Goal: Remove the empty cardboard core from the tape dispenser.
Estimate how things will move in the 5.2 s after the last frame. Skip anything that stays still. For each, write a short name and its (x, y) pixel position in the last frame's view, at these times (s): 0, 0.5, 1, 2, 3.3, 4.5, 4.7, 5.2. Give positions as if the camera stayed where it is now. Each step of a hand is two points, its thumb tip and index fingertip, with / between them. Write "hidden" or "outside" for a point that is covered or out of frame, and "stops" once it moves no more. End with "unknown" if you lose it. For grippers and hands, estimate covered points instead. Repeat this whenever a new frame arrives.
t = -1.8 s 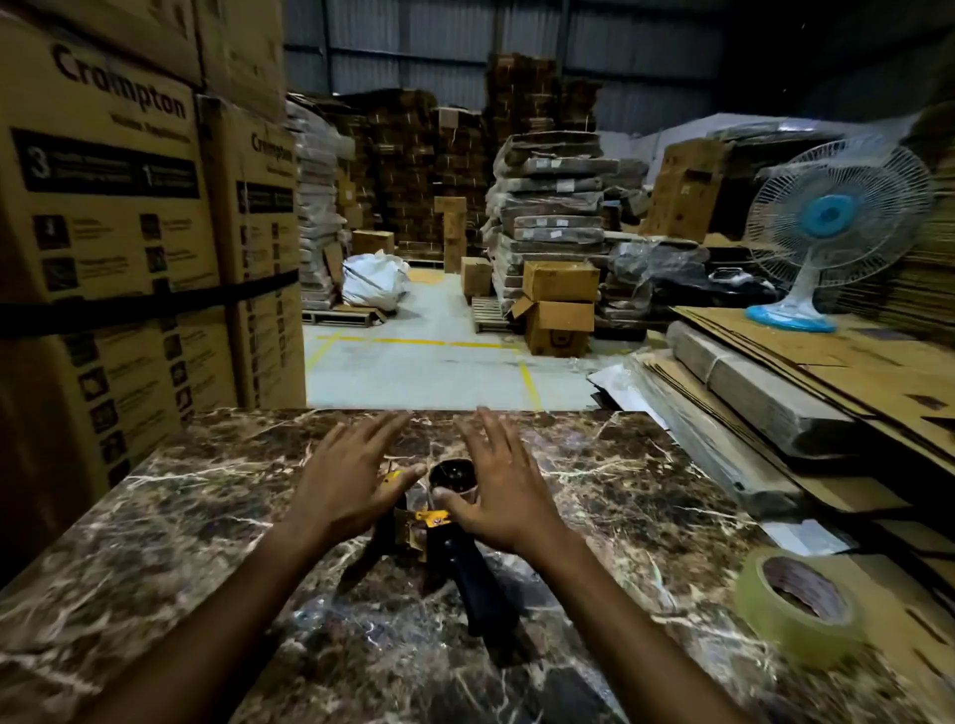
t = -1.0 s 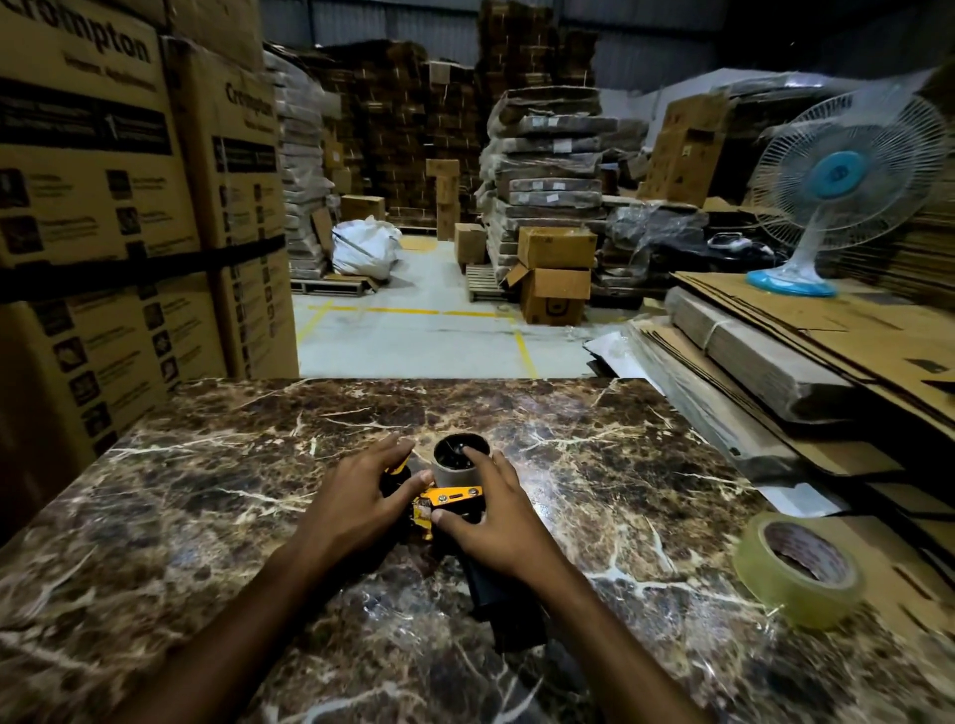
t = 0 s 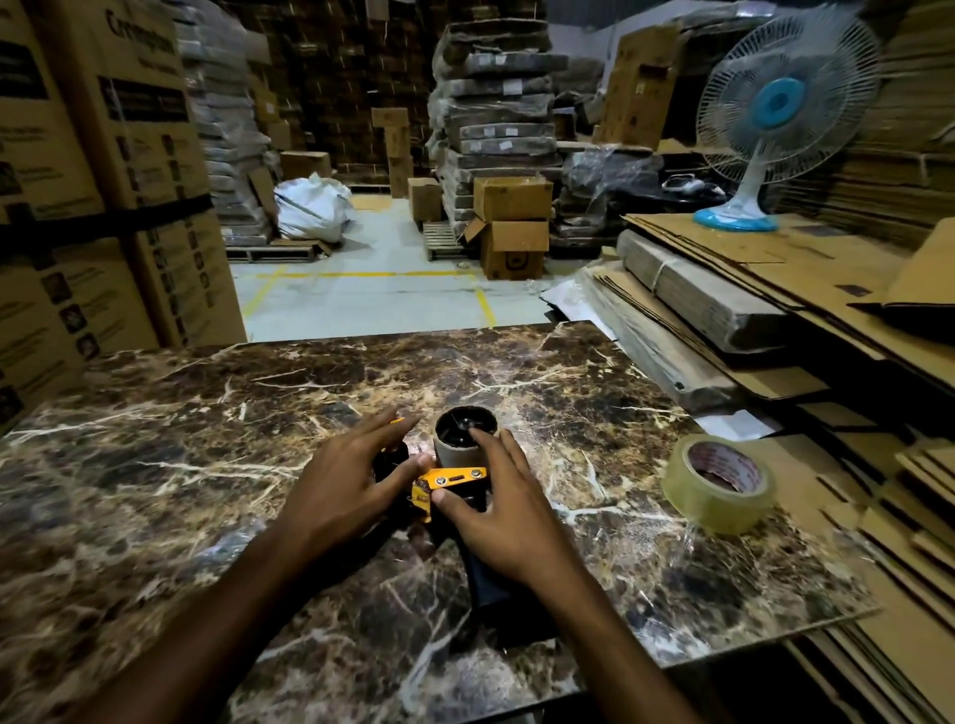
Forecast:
yellow and black tape dispenser: (449, 482) (449, 481) (449, 478) (447, 486) (451, 495) stops
empty cardboard tape core: (466, 436) (466, 436) (466, 436) (463, 438) (458, 440) (443, 442) (441, 445) (500, 404)
left hand: (428, 455)/(420, 411) (420, 482)/(418, 466) (418, 470)/(417, 459) (455, 422)/(447, 440) (451, 427)/(434, 443) (443, 435)/(426, 432) (426, 433)/(416, 441) (438, 419)/(436, 422)
right hand: (436, 489)/(472, 420) (438, 489)/(473, 426) (439, 478)/(473, 419) (467, 423)/(486, 440) (465, 426)/(494, 460) (454, 420)/(474, 439) (466, 418)/(476, 433) (530, 397)/(522, 414)

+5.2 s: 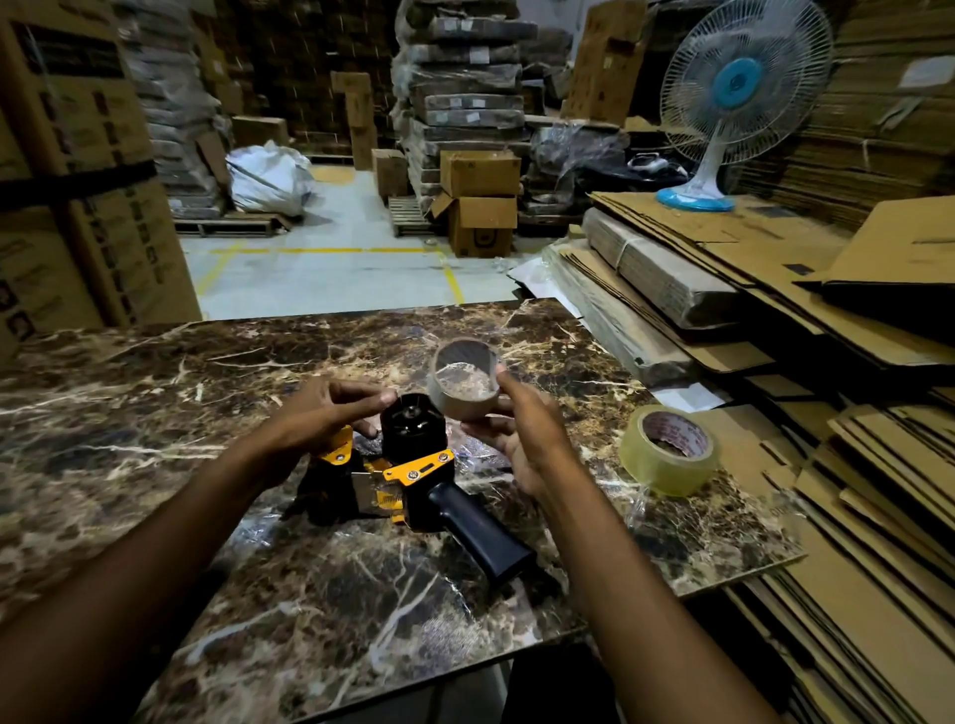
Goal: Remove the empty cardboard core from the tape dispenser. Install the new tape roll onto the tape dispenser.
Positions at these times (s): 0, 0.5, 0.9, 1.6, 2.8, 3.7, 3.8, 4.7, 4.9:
yellow and black tape dispenser: (419, 473) (420, 472) (435, 474) (470, 475) (389, 483) (343, 472) stops
empty cardboard tape core: (464, 379) (504, 401) stops
roll of clear yellowish tape: (668, 448) (668, 448) (668, 448) (672, 449) (448, 404) (336, 395) (334, 398) stops
left hand: (402, 394)/(401, 398) (396, 399)/(400, 394) (423, 395)/(426, 388) (465, 406)/(461, 393) (356, 402)/(367, 394) (289, 382)/(303, 395) (286, 387)/(298, 400) (288, 395)/(309, 380) (302, 384)/(310, 355)
right hand: (493, 372)/(486, 389) (507, 400)/(535, 390) (542, 434)/(557, 390) (668, 460)/(655, 402) (439, 432)/(447, 364) (341, 411)/(333, 349) (348, 389)/(338, 347) (362, 385)/(347, 362) (361, 387)/(347, 360)

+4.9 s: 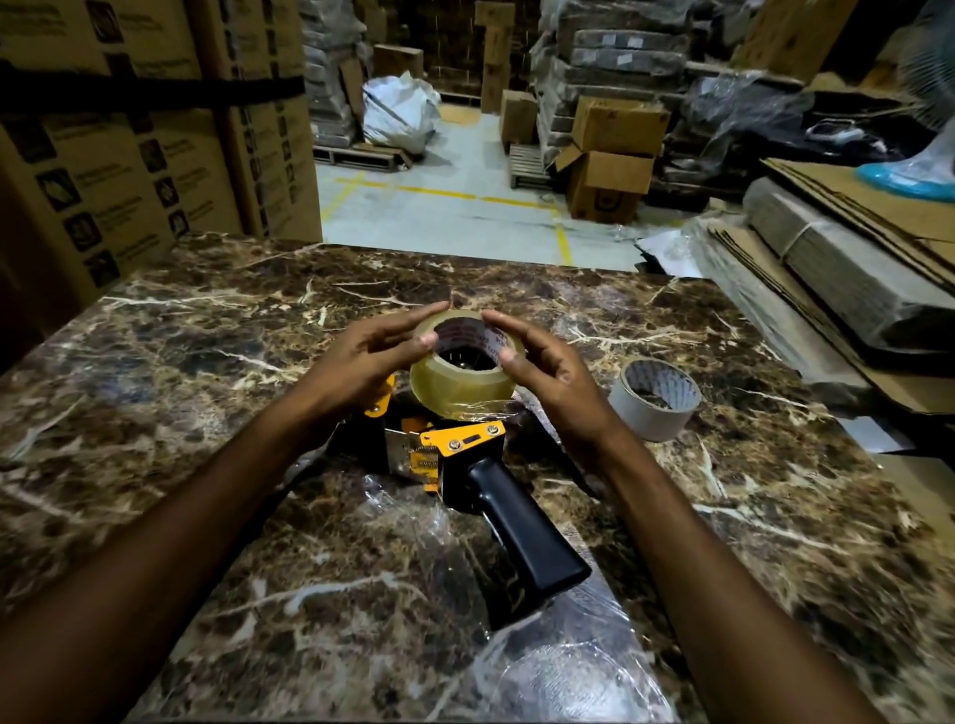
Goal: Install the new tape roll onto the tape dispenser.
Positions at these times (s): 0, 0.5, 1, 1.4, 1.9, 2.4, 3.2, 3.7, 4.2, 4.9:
roll of clear yellowish tape: (464, 363) (460, 361) (458, 379) stops
left hand: (437, 333)/(448, 300) (441, 344)/(448, 299) (431, 370)/(442, 325) (439, 381)/(446, 328) (434, 405)/(420, 323) (421, 441)/(426, 325) (385, 422)/(385, 340) (421, 414)/(408, 375) (417, 433)/(418, 413) (423, 417)/(414, 418)
right hand: (499, 349)/(487, 314) (489, 352)/(477, 313) (484, 373)/(468, 331) (485, 376)/(468, 338) (485, 381)/(474, 340) (485, 381)/(477, 338) (513, 384)/(494, 345) (496, 380)/(491, 341) stops

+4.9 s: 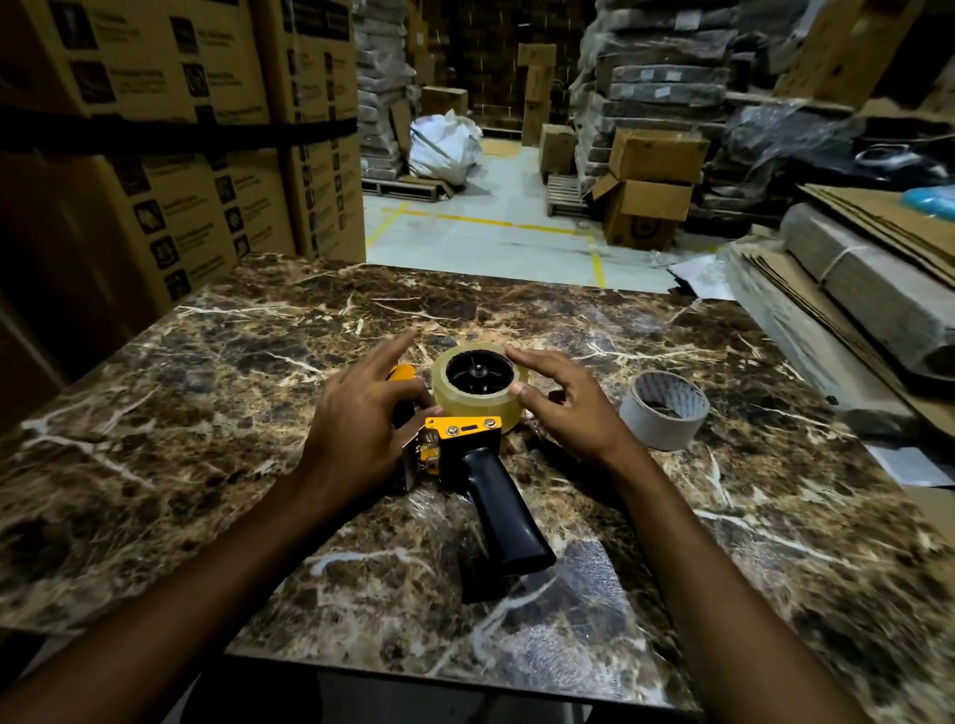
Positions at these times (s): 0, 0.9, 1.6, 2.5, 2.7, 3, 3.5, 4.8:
yellow and black tape dispenser: (463, 430) (462, 432) (460, 431) (457, 435) (456, 434) (456, 433) (455, 433) (439, 424)
left hand: (441, 413)/(433, 415) (415, 429)/(447, 414) (408, 434)/(436, 418) (368, 467)/(359, 462) (359, 453)/(347, 455) (390, 456)/(378, 454) (388, 455)/(378, 455) (343, 453)/(328, 463)
right hand: (513, 383)/(506, 347) (521, 373)/(509, 343) (426, 408)/(481, 334) (428, 414)/(488, 350) (427, 411)/(488, 352) (426, 412)/(489, 351) (433, 408)/(480, 357) (431, 428)/(476, 365)

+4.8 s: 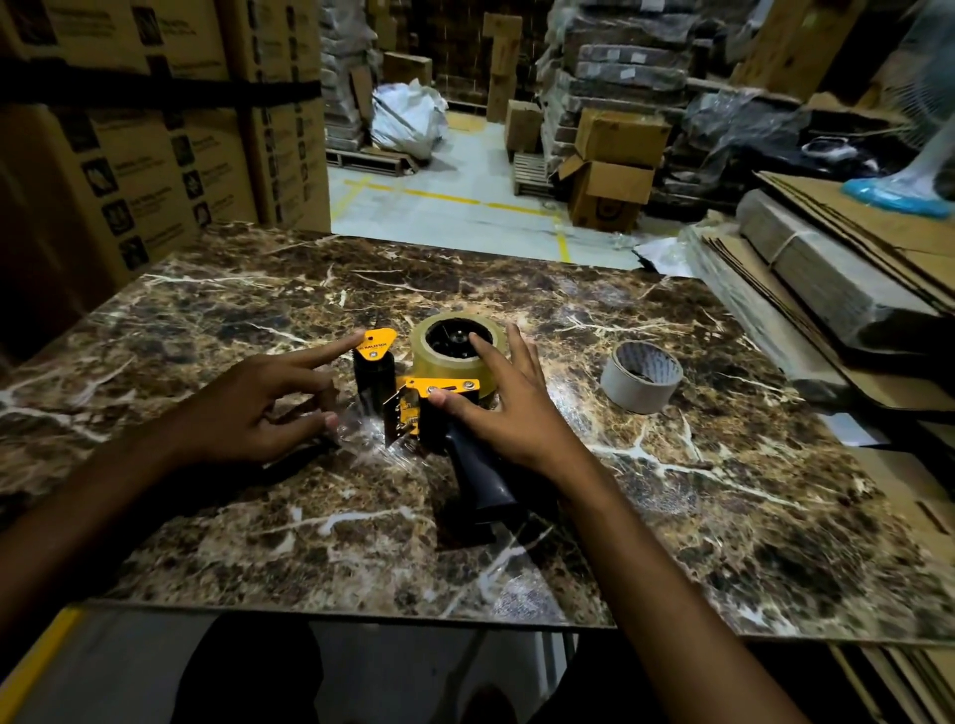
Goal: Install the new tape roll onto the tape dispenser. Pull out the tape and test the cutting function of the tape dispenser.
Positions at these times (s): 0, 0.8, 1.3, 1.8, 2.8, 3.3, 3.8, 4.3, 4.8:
yellow and black tape dispenser: (437, 390) (439, 388) (438, 387) (438, 389) (434, 391) (437, 371) (448, 378) (449, 393) (539, 437)
roll of clear yellowish tape: (458, 349) (456, 349) (458, 351) (460, 352) (463, 350) (465, 313) (478, 313) (470, 326) (531, 341)
left hand: (346, 417)/(329, 428) (399, 419)/(397, 340) (367, 410)/(369, 331) (372, 406)/(337, 409) (376, 412)/(334, 411) (359, 373)/(352, 377) (335, 395)/(357, 386) (337, 443)/(371, 397) (336, 444)/(363, 387)
right hand: (432, 392)/(470, 333) (430, 390)/(469, 332) (430, 388)/(471, 334) (437, 404)/(484, 365) (407, 430)/(418, 445) (421, 400)/(427, 428) (435, 409)/(442, 432) (440, 432)/(443, 448) (544, 479)/(548, 486)

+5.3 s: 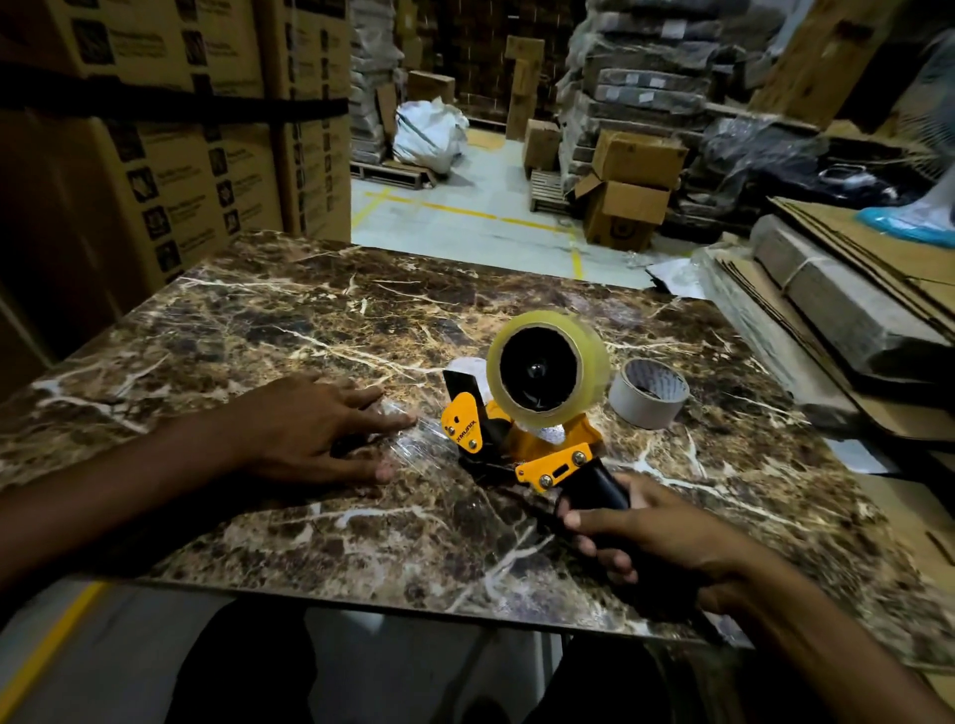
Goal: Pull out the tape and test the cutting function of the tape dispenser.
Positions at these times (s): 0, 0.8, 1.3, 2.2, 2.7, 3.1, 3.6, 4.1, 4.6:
yellow and black tape dispenser: (552, 464) (591, 509) (759, 647) outside outside outside outside outside outside
roll of clear yellowish tape: (546, 367) (589, 400) (761, 513) (950, 652) outside outside outside outside outside
left hand: (388, 470)/(421, 415) (423, 514)/(457, 435) (556, 646)/(594, 531) outside/(738, 643) outside/(762, 666) outside/(751, 649) outside/(750, 650) outside/(747, 650) outside/(748, 633)
right hand: (562, 525)/(561, 514) (589, 553)/(583, 564) (749, 700)/outside outside outside outside outside outside outside

